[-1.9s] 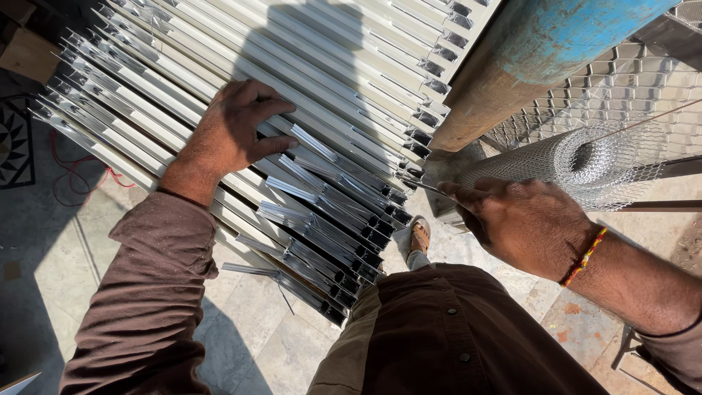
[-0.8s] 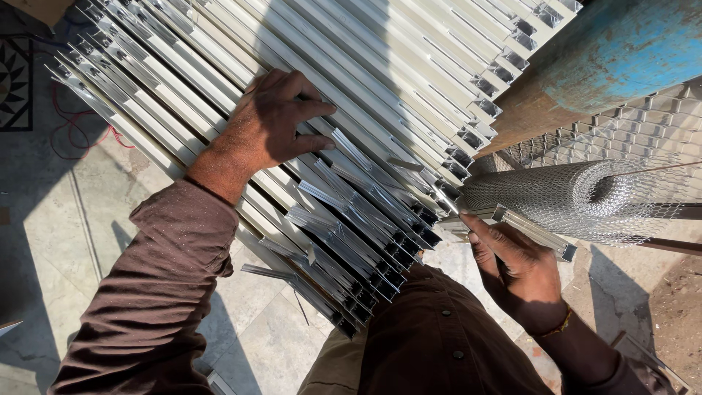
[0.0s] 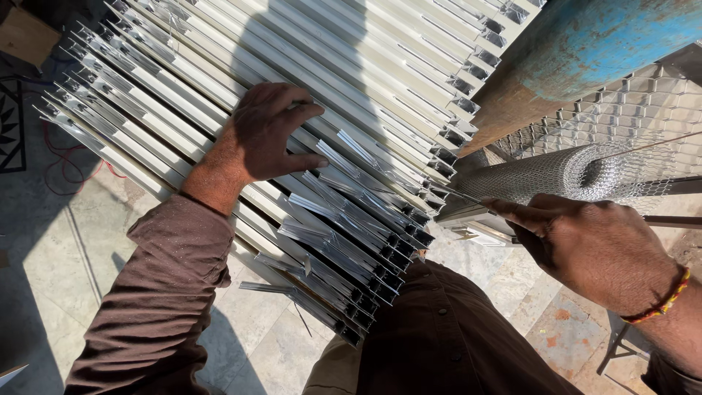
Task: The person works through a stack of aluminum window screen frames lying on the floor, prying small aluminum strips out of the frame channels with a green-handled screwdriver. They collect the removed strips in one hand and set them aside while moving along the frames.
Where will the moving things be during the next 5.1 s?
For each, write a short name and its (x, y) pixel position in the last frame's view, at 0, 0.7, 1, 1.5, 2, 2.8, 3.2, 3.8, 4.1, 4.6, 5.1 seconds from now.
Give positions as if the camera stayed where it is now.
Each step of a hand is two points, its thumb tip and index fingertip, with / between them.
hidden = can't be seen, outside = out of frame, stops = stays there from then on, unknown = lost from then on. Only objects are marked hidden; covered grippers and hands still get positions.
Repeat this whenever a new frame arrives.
green-handled screwdriver: (478, 201) (469, 204) (463, 211) (458, 188) (471, 169) (462, 188) (467, 184) (470, 191) (460, 170) (480, 157) (473, 167)
left hand: (327, 168)/(319, 107) (322, 168)/(318, 107) (320, 170)/(317, 107) (321, 170)/(318, 111) (323, 171)/(319, 93) (320, 171)/(321, 93) (325, 173)/(322, 94) (322, 176)/(322, 97) (321, 178)/(321, 98) (325, 180)/(323, 86) (333, 183)/(337, 88)
right hand: (520, 242)/(489, 201) (502, 241)/(470, 201) (482, 241)/(463, 210) (468, 215)/(456, 185) (500, 205)/(470, 168) (482, 212)/(465, 185) (493, 216)/(470, 184) (491, 218)/(476, 190) (473, 200)/(463, 169) (513, 193)/(488, 159) (510, 199)/(475, 161)

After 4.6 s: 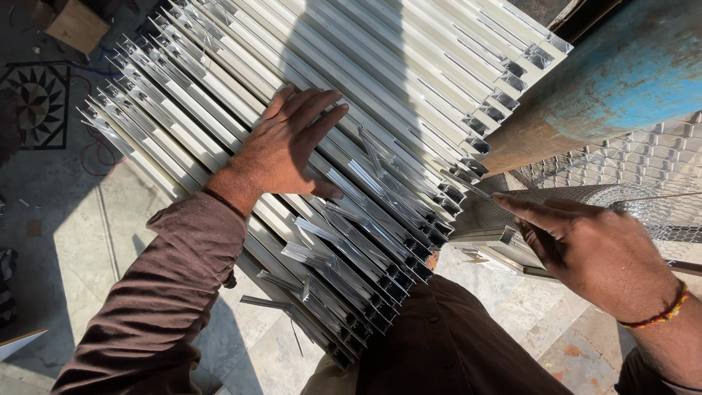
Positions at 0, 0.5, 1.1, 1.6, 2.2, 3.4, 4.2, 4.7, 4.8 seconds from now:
green-handled screwdriver: (490, 197) (481, 207) (469, 184) (500, 189) (496, 191) (485, 198) (517, 172) (521, 189) (513, 189)
left hand: (334, 202)/(341, 113) (341, 206)/(355, 116) (340, 205)/(355, 117) (341, 203)/(351, 109) (332, 200)/(346, 113) (332, 199)/(345, 119) (330, 163)/(359, 87) (375, 104)/(372, 73) (374, 112)/(372, 72)
right hand: (520, 238)/(497, 200) (516, 244)/(484, 202) (482, 211)/(470, 182) (522, 223)/(501, 184) (528, 224)/(499, 183) (495, 223)/(490, 197) (540, 208)/(517, 172) (571, 231)/(533, 191) (565, 234)/(552, 210)

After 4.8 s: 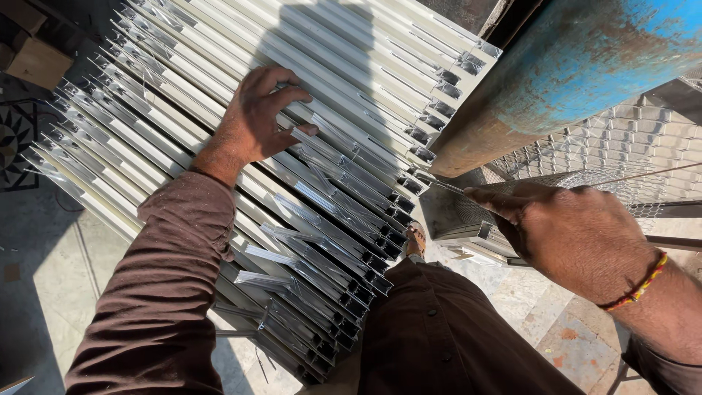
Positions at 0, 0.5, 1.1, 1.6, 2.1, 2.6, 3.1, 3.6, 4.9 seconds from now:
green-handled screwdriver: (463, 193) (449, 185) (441, 181) (450, 149) (457, 169) (454, 177) (381, 97) (456, 147) (376, 79)
left hand: (320, 131)/(314, 93) (326, 134)/(316, 96) (322, 133)/(311, 99) (320, 118)/(310, 75) (326, 111)/(322, 79) (323, 111)/(318, 85) (316, 104)/(316, 82) (319, 102)/(318, 63) (314, 108)/(315, 68)
right hand: (513, 233)/(501, 210) (489, 221)/(457, 187) (456, 207)/(445, 180) (479, 185)/(456, 157) (498, 201)/(466, 165) (469, 198)/(459, 173) (415, 125)/(399, 100) (497, 177)/(468, 147) (406, 106)/(390, 80)

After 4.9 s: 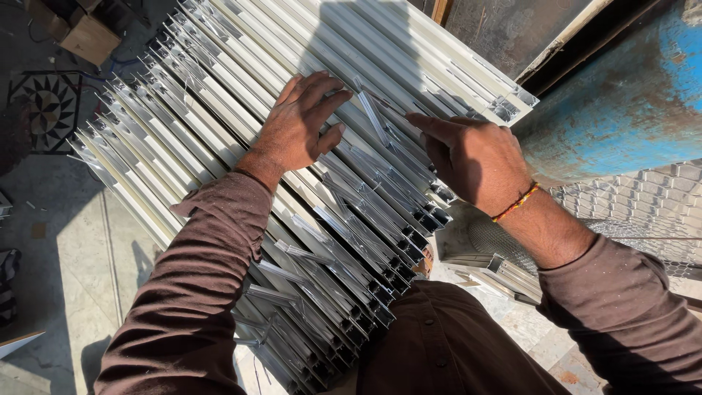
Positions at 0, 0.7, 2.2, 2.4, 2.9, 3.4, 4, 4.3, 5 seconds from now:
green-handled screwdriver: (408, 117) (491, 173) (508, 195) (508, 196) (490, 206) (483, 179) (542, 165) (541, 172) (520, 174)
left hand: (343, 130)/(349, 94) (357, 119)/(357, 78) (354, 123)/(352, 86) (354, 124)/(350, 88) (356, 126)/(355, 86) (350, 129)/(353, 88) (349, 122)/(355, 75) (348, 104)/(366, 66) (354, 104)/(370, 64)
right hand: (435, 148)/(422, 120) (516, 201)/(495, 172) (514, 204)/(487, 180) (515, 203)/(483, 178) (494, 223)/(480, 191) (487, 190)/(467, 161) (566, 201)/(524, 153) (562, 205)/(531, 159) (555, 221)/(533, 177)

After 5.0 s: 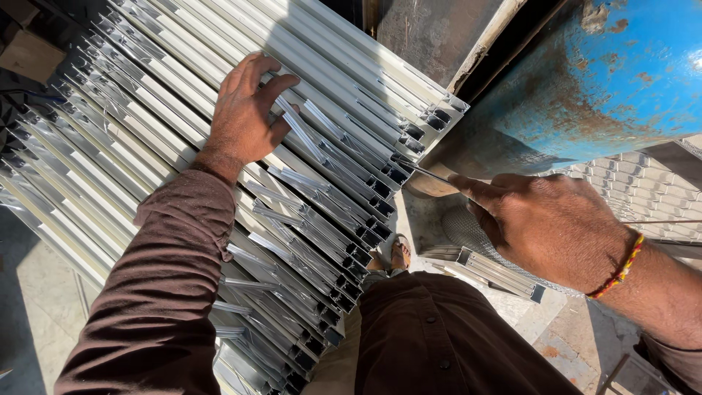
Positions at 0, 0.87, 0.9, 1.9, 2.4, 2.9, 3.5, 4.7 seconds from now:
green-handled screwdriver: (450, 182) (430, 164) (424, 157) (455, 162) (458, 186) (412, 131) (450, 147) (446, 138)
left hand: (289, 120)/(298, 78) (296, 125)/(298, 87) (295, 125)/(298, 87) (300, 104)/(302, 70) (301, 103)/(305, 72) (293, 109)/(304, 74) (299, 105)/(308, 60) (298, 106)/(308, 61)
right hand: (484, 227)/(463, 185) (442, 195)/(434, 165) (436, 189)/(428, 158) (500, 200)/(464, 167) (472, 211)/(467, 188) (426, 153)/(415, 125) (480, 180)/(451, 142) (494, 178)/(461, 140)

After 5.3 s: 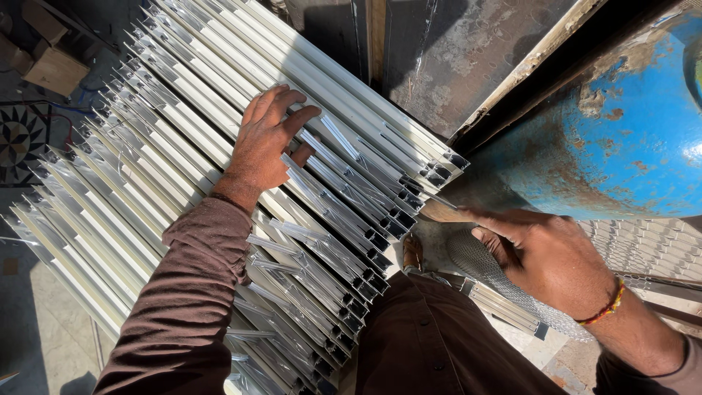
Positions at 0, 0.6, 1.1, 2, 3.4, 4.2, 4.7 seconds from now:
green-handled screwdriver: (456, 208) (455, 214) (443, 164) (479, 201) (471, 170) (485, 201) (484, 197)
left hand: (307, 154)/(317, 114) (312, 156)/(320, 115) (312, 151)/(320, 100) (313, 142)/(324, 103) (326, 137)/(329, 95) (323, 145)/(332, 94) (308, 150)/(330, 94)
right hand: (473, 243)/(465, 216) (461, 237)/(456, 208) (457, 193)/(443, 162) (497, 238)/(484, 203) (481, 202)/(473, 170) (498, 232)/(484, 197) (500, 231)/(484, 197)

